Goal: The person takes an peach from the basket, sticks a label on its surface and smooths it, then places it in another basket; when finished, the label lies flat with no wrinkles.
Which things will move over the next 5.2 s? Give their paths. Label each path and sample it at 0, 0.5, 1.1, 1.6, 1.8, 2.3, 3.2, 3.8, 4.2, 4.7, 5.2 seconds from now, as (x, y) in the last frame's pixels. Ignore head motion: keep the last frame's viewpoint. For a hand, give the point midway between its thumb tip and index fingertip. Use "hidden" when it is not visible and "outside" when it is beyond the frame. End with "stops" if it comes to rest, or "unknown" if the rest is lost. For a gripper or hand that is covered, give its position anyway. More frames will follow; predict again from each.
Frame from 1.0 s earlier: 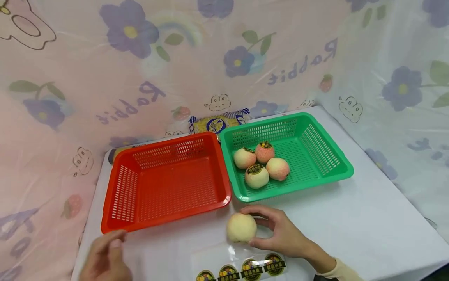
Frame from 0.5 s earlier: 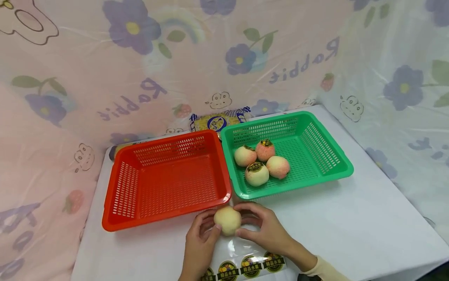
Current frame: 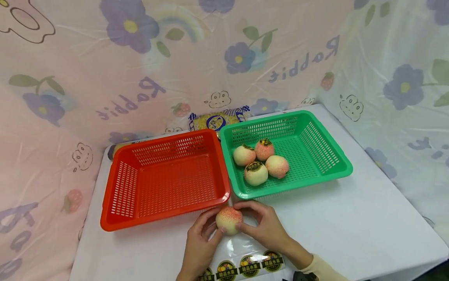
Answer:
round black and gold label: (206, 276) (206, 276) (204, 274) (209, 266) (210, 265) (211, 264) (206, 257) (209, 262) (222, 241) (227, 227) (228, 224)
clear label backing sheet: (237, 259) (237, 259) (235, 258) (239, 246) (241, 246) (243, 246) (239, 250) (240, 255) stops
left hand: (225, 221) (224, 221) (211, 258) (211, 272) (212, 266) (212, 265) (205, 258) (203, 267) (208, 243) (221, 228) (224, 225)
right hand: (238, 217) (236, 217) (247, 249) (221, 274) (213, 270) (213, 265) (207, 260) (215, 260) (227, 237) (235, 228) (236, 223)

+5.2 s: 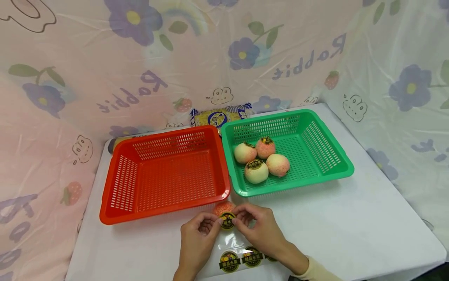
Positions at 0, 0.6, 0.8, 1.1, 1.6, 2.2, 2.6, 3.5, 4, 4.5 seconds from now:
pink and yellow peach: (226, 214) (225, 215) (226, 215) (225, 215) (226, 214) (225, 213) (224, 214) (225, 214) (232, 226) hidden
round black and gold label: (227, 221) (228, 220) (227, 221) (226, 222) (226, 219) (225, 217) (226, 219) (226, 217) (234, 230) hidden
left hand: (223, 223) (224, 217) (223, 214) (222, 219) (226, 221) (225, 219) (223, 219) (226, 220) (230, 233) unknown
right hand: (235, 221) (234, 217) (233, 215) (232, 219) (232, 219) (232, 220) (232, 221) (232, 215) (239, 229) unknown

